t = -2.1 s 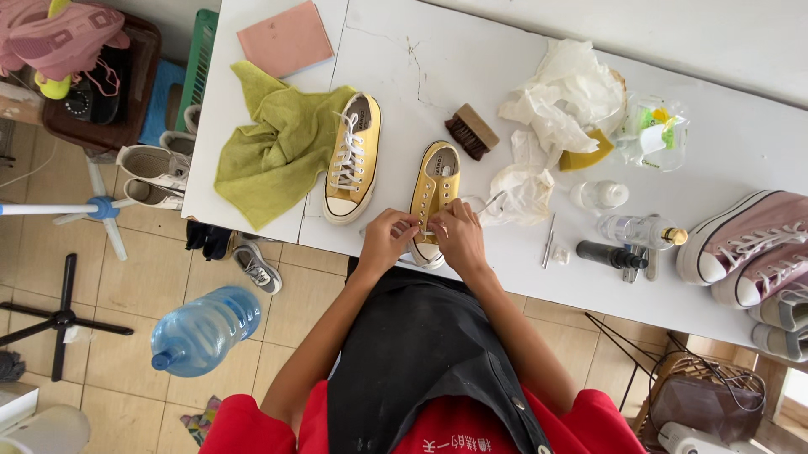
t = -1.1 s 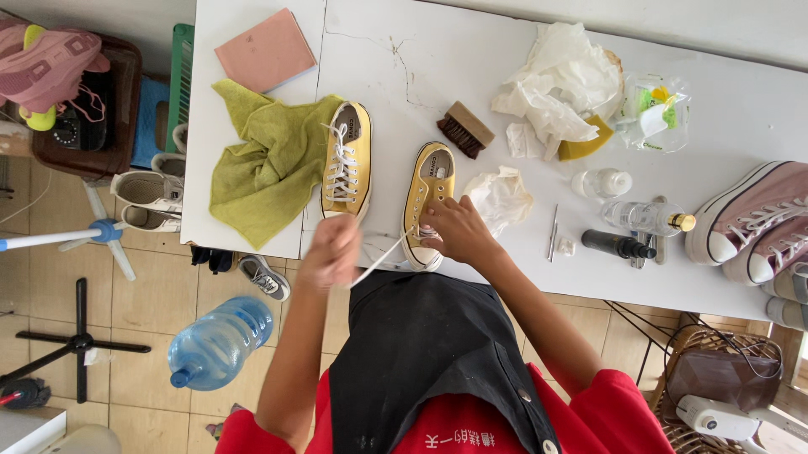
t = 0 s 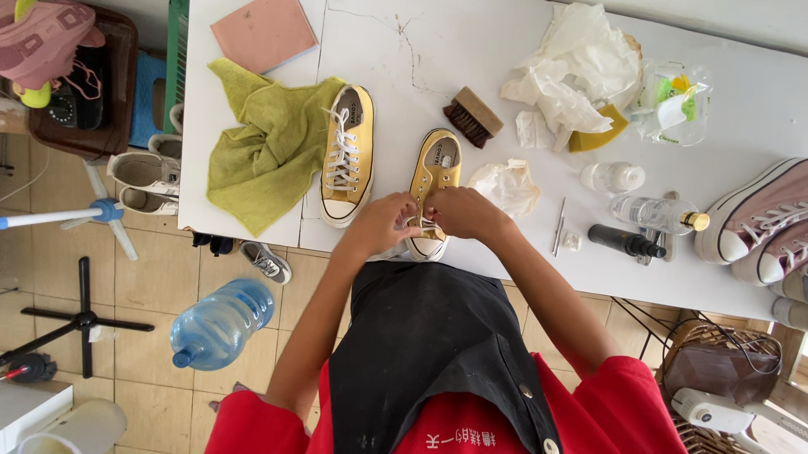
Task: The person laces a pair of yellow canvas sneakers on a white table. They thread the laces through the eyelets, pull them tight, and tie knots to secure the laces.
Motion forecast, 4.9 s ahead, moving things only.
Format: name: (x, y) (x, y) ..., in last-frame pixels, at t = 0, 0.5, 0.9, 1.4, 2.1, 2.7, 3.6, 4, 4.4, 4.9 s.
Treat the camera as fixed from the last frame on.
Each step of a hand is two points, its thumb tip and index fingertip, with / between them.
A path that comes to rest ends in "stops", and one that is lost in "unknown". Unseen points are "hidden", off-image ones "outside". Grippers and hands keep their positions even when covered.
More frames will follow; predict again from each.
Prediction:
white shoelace: (424, 226) (425, 225) (428, 225) (426, 229) (453, 246) (444, 241) (443, 223) (437, 218) (444, 219) (446, 222)
left hand: (423, 236)/(414, 212) (410, 209)/(408, 226) (415, 216)/(410, 222) (413, 212)/(410, 226) (443, 241)/(443, 244) (439, 248)/(443, 230) (449, 221)/(447, 223) (435, 216)/(432, 215) (441, 217)/(439, 218) (444, 216)/(442, 215)
right hand: (433, 220)/(432, 220) (430, 219)/(432, 217) (441, 236)/(434, 221) (428, 233)/(425, 216) (472, 247)/(467, 246) (435, 229)/(435, 223) (451, 218)/(454, 212) (446, 205)/(437, 195) (462, 204)/(455, 201) (453, 223)/(455, 215)

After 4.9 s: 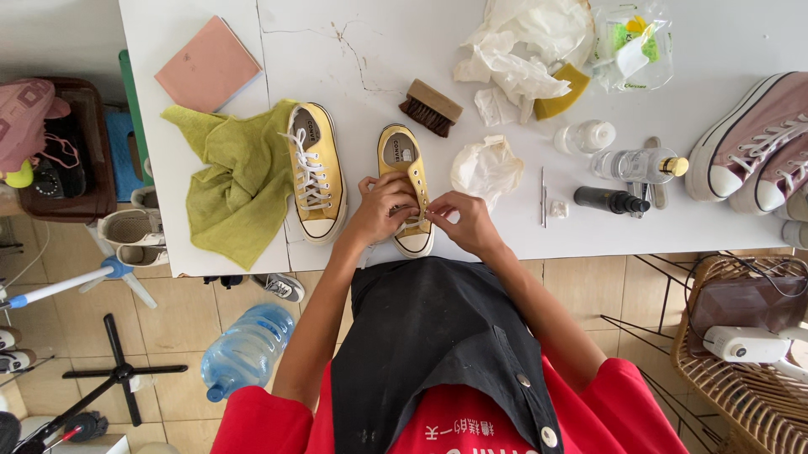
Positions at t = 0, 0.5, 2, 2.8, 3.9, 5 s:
white shoelace: (420, 217) (422, 218) (416, 222) (440, 220) (411, 226) (405, 308)
left hand: (420, 211)/(417, 211) (421, 214)/(419, 215) (418, 235)/(415, 219) (410, 222)/(405, 221) (394, 200)/(399, 198) (289, 273)/(323, 295)
right hand: (428, 217)/(428, 208) (428, 218)/(428, 211) (427, 222)/(430, 222) (466, 224)/(475, 234) (422, 222)/(425, 224) (473, 230)/(445, 236)

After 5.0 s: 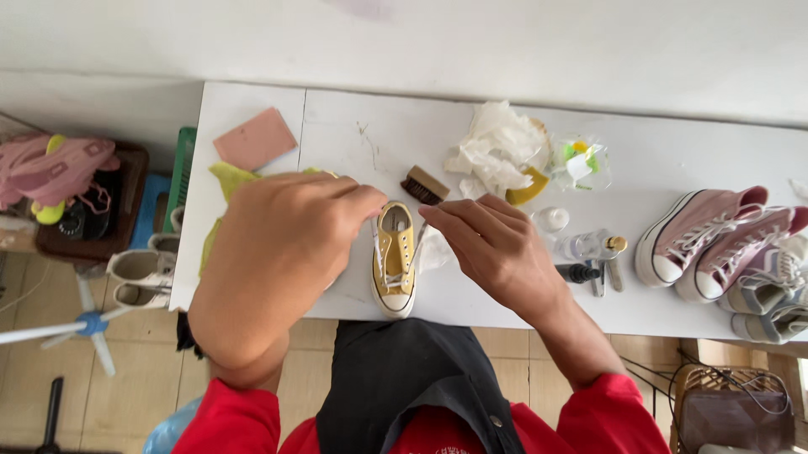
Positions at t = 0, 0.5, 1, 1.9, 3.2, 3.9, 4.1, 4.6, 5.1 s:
white shoelace: (394, 259) (394, 233) (397, 245) (398, 254) (387, 281) (342, 275) (354, 277) (382, 279) (384, 278)
left hand: (323, 219)/(343, 231) (412, 176)/(403, 159) (409, 191)/(403, 184) (417, 206)/(410, 200) (377, 274)/(377, 268) (275, 277)/(269, 269) (303, 289)/(307, 287) (371, 276)/(374, 270) (365, 284)/(369, 269)
right hand: (444, 216)/(425, 213) (439, 174)/(458, 170) (467, 170)/(472, 170) (476, 185)/(476, 185) (390, 272)/(392, 271) (390, 288)/(396, 281) (396, 287)/(397, 282) (392, 279)/(399, 281) (394, 288)/(392, 273)

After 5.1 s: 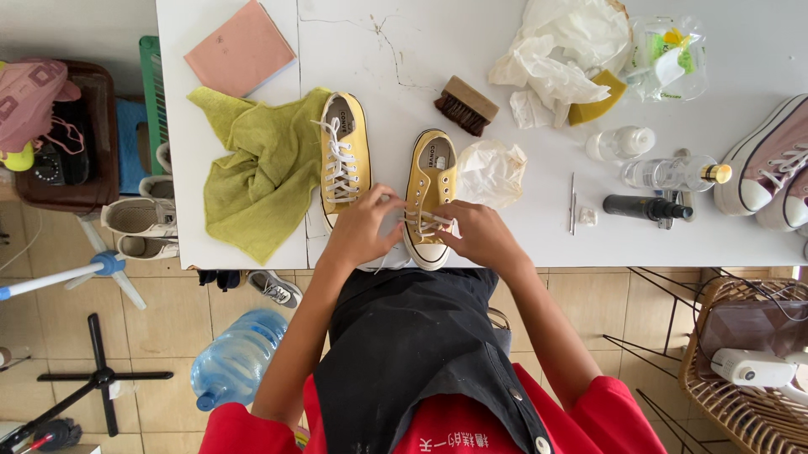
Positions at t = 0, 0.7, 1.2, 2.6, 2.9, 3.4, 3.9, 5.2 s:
left hand: (404, 230)/(405, 211) (413, 214)/(403, 216) (420, 204)/(413, 207) (377, 221)/(373, 217) (418, 251)/(427, 214) (446, 231)/(441, 221) (430, 204)/(426, 205) (445, 208)/(437, 206)
right hand: (439, 234)/(435, 216) (444, 201)/(438, 197) (440, 208)/(448, 204) (503, 235)/(500, 234) (437, 248)/(436, 245) (448, 229)/(437, 224) (444, 176)/(436, 167) (453, 209)/(453, 208)

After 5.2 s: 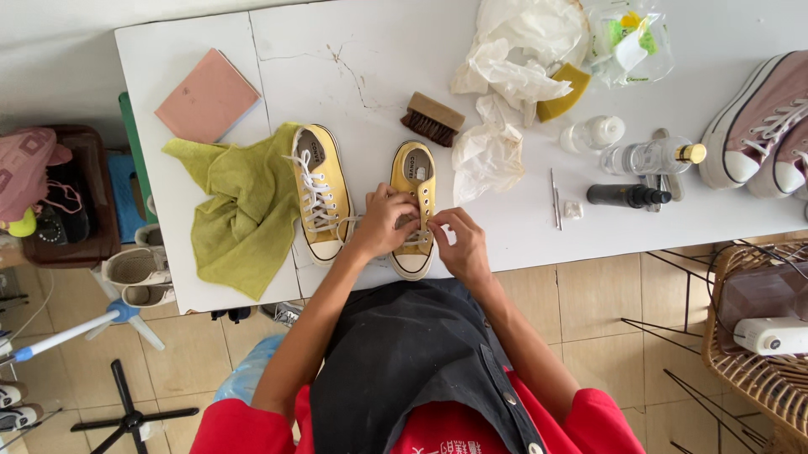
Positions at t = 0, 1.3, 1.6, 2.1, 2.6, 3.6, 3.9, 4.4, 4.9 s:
yellow canvas sneaker, partly laced: (412, 209) (416, 217) (416, 217) (415, 221) (418, 249) stops
white shoelace: (420, 233) (415, 235) (415, 236) (418, 232) (420, 233) (448, 330) (439, 313) (435, 320) (435, 331)
left hand: (424, 221)/(415, 221) (400, 238)/(395, 231) (405, 250)/(398, 219) (402, 250)/(407, 226) (388, 238)/(384, 238) (461, 272)/(471, 235) (466, 266)/(449, 228) (462, 263)/(440, 236) (466, 269)/(451, 251)
right hand: (430, 223)/(430, 222) (425, 224)/(436, 227) (455, 219)/(454, 229) (459, 217)/(456, 229) (459, 220)/(463, 226) (538, 229)/(511, 232) (516, 203)/(525, 199) (524, 218)/(517, 213) (525, 218)/(516, 217)

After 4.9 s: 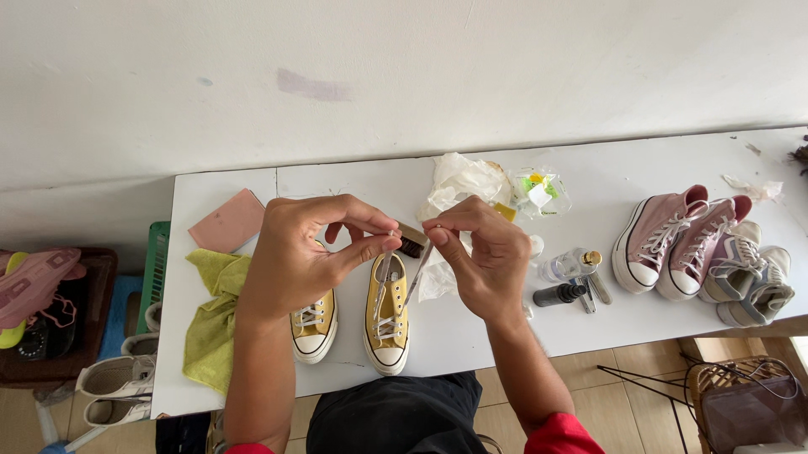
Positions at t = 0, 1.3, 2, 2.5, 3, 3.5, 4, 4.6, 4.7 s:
yellow canvas sneaker, partly laced: (386, 313) (385, 302) (381, 300) (384, 300) (377, 302) (381, 307) (377, 303) (376, 293) (376, 293)
white shoelace: (386, 290) (381, 320) (345, 329) (379, 317) (369, 317) (371, 318) (366, 323) (391, 313) (388, 305)
left hand: (400, 243)/(392, 232) (375, 306)/(374, 302) (286, 344)/(290, 346) (375, 305)/(370, 302) (343, 314)/(348, 328) (355, 309)/(354, 319) (358, 329)/(355, 314) (381, 316)/(384, 313) (364, 313)/(365, 311)
right hand: (432, 227)/(429, 230) (379, 308)/(381, 307) (385, 316)/(392, 310) (391, 314)/(396, 308) (390, 289)/(383, 290) (385, 300)/(386, 291) (360, 329)/(358, 321) (404, 312)/(402, 315) (411, 299)/(409, 302)

